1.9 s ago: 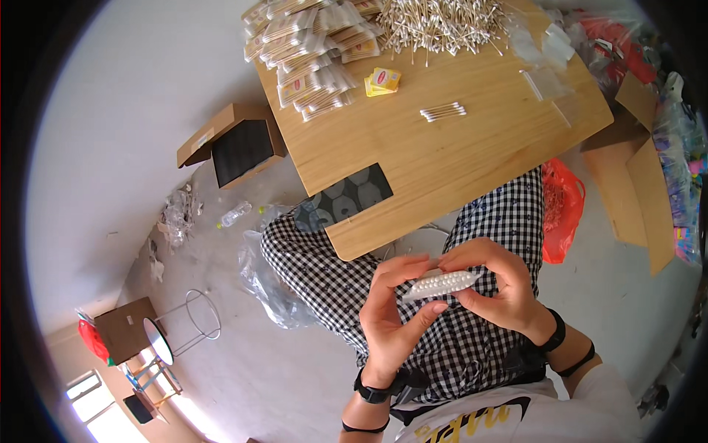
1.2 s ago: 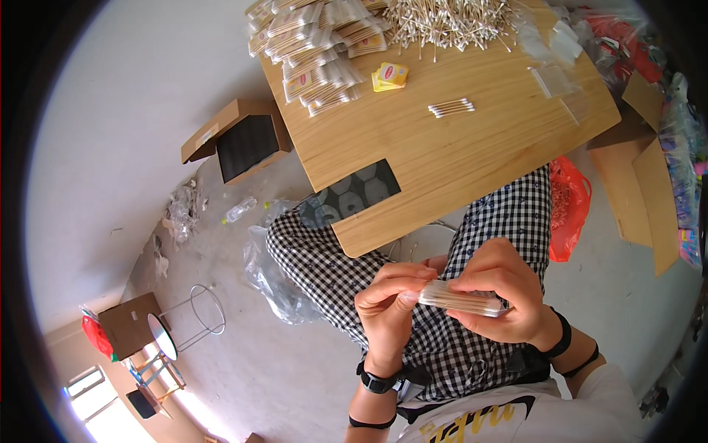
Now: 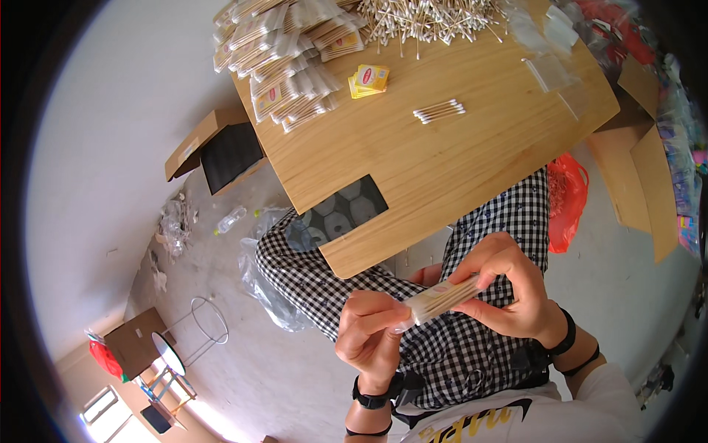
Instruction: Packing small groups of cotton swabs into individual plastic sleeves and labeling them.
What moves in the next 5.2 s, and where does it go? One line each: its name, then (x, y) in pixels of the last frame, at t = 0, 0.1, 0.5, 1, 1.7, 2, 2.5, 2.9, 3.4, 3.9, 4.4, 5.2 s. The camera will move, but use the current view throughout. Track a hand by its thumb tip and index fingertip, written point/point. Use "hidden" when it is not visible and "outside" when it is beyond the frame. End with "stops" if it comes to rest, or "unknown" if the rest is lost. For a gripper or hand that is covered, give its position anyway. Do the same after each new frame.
labeled packet of cotton swabs: (440, 299) (438, 301) (434, 310) (436, 307) (426, 276) (423, 245) (421, 230) (424, 227) (419, 221) (422, 226) (429, 219) (427, 230)
left hand: (413, 314)/(404, 310) (411, 319)/(404, 315) (419, 337)/(411, 334) (412, 326)/(402, 323) (413, 288)/(415, 280) (414, 257)/(398, 235) (417, 240)/(411, 220) (421, 240)/(417, 225) (412, 229)/(408, 219) (405, 231)/(411, 219) (418, 228)/(417, 216) (415, 235)/(412, 223)
right hand: (453, 309)/(479, 286) (455, 309)/(482, 287) (456, 313)/(481, 298) (454, 313)/(479, 298) (442, 294)/(445, 262) (447, 236)/(448, 234) (438, 225)/(437, 222) (437, 227)/(436, 223) (426, 221)/(428, 213) (430, 217)/(428, 212) (442, 215)/(436, 211) (433, 228)/(436, 221)

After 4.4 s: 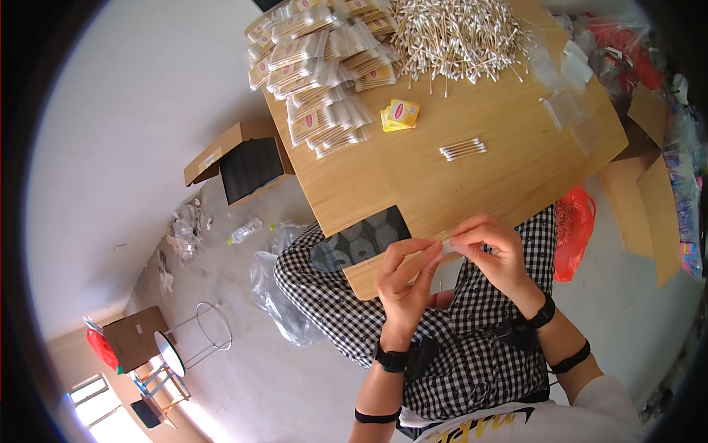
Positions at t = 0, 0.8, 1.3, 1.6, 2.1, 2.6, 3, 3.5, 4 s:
labeled packet of cotton swabs: (447, 248) (446, 257) (446, 25) outside outside outside stops
empty clear plastic sleeve: (563, 110) (563, 110) (563, 110) (563, 110) (563, 110) (563, 110) (554, 110) (447, 268) (421, 314)
left hand: (436, 256)/(437, 245) (435, 262)/(433, 252) (308, 244)/(301, 235) (303, 248)/(301, 243) (302, 245)/(302, 240) (296, 244)/(296, 241) (291, 263)/(292, 256) (436, 277)/(428, 258) (414, 299)/(419, 298)
right hand: (459, 245)/(455, 242) (452, 258)/(455, 252) (460, 13)/(455, 10) outside outside (574, 128)/(579, 116) (556, 122)/(556, 121) (464, 258)/(469, 259) (432, 310)/(429, 299)

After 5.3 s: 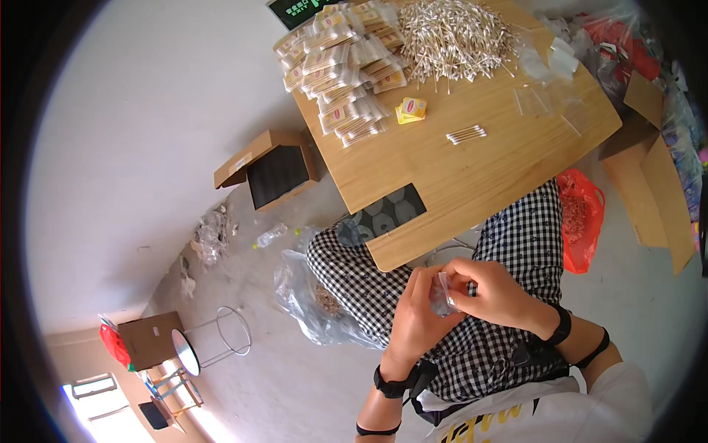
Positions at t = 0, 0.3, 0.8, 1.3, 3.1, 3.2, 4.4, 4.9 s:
empty clear plastic sleeve: (441, 295) (375, 273) (336, 248) (358, 233) stops
small bunch of cotton swabs: (466, 135) (466, 135) (466, 135) (466, 135) hidden hidden (453, 156) (450, 153)
left hand: (462, 308)/(446, 264) (397, 276)/(370, 263) (353, 256)/(331, 247) (364, 250)/(347, 207) (457, 177)/(455, 167) (456, 177)/(454, 167) (460, 179)/(424, 144) (453, 181)/(431, 144)
right hand: (447, 297)/(446, 285) (456, 255)/(458, 230) (451, 197)/(455, 177) (449, 201)/(453, 182) (448, 77)/(457, 69) (453, 79)/(461, 71) (473, 162)/(460, 152) (459, 158)/(446, 140)

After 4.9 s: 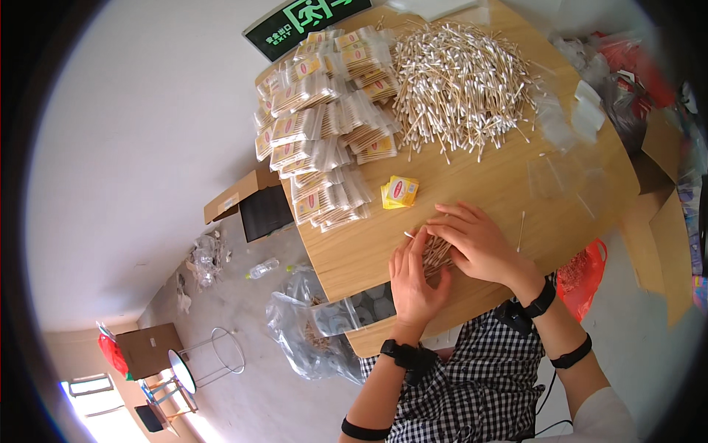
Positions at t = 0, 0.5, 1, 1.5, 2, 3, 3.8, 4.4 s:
small bunch of cotton swabs: (437, 253) (436, 259) (434, 267) (438, 265) (463, 263) (448, 271) (439, 247) (427, 244)
single cotton swab: (521, 231) (521, 231) (521, 231) (521, 231) (521, 231) (489, 200) (465, 209) (474, 209)
left hand: (441, 266)/(419, 229) (392, 259)/(388, 239) (420, 274)/(425, 261) (409, 285)/(410, 275) (392, 269)/(396, 264) (479, 298)/(435, 257) (476, 274)/(427, 230) (470, 289)/(428, 245)
right hand: (450, 245)/(437, 227) (453, 265)/(448, 246) (449, 276)/(443, 257) (458, 271)/(453, 258) (484, 260)/(478, 252) (499, 206)/(494, 200) (472, 215)/(471, 205) (482, 229)/(490, 204)

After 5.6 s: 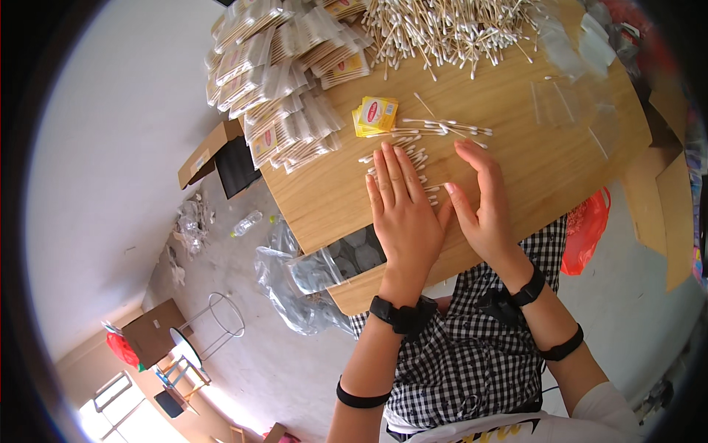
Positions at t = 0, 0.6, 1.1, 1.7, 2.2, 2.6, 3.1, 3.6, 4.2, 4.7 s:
small bunch of cotton swabs: (407, 168) (424, 200) (415, 191) (414, 189) (414, 188) (415, 184) (421, 194) stops
single cotton swab: hidden hidden hidden hidden hidden hidden (470, 159) (470, 239) (467, 253) (469, 252)
left hand: (447, 194)/(396, 152) (464, 227)/(412, 187) (441, 220)/(384, 177) unknown
right hand: (451, 185)/(459, 148) (454, 181)/(459, 151) (461, 180)/(461, 154) (442, 188)/(429, 172) (441, 189)/(430, 177) (440, 193)/(434, 180) (478, 181)/(480, 177) (450, 262)/(448, 253) (462, 258)/(449, 266) (471, 254)/(448, 255)

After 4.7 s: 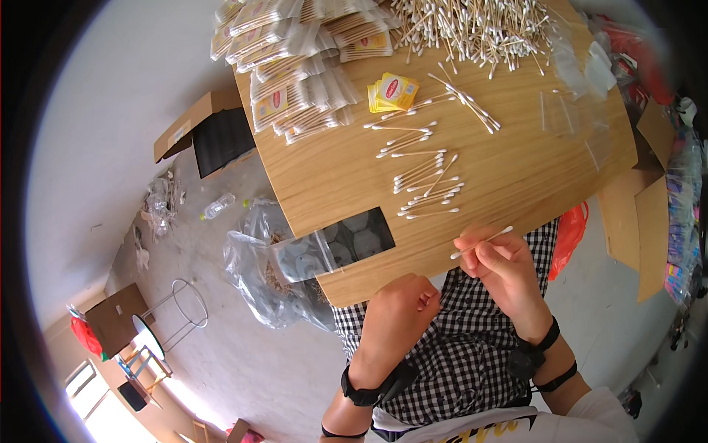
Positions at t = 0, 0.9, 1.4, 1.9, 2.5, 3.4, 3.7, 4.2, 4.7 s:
single cotton swab: (481, 243) (439, 234) hidden hidden hidden hidden hidden hidden hidden
single cotton swab: (441, 176) (441, 176) (446, 173) (493, 169) (418, 182) hidden hidden hidden hidden
left hand: (430, 295)/(433, 285) (403, 250)/(395, 231) (461, 237)/(417, 180) (462, 237)/(418, 181) (457, 234)/(412, 186) (465, 226)/(403, 171) (466, 219)/(409, 165) unknown
right hand: (483, 244)/(458, 245) (453, 234)/(459, 232) (468, 170)/(456, 160) (508, 172)/(503, 167) (447, 188)/(436, 177) (502, 174)/(482, 132) (495, 178)/(483, 133) unknown

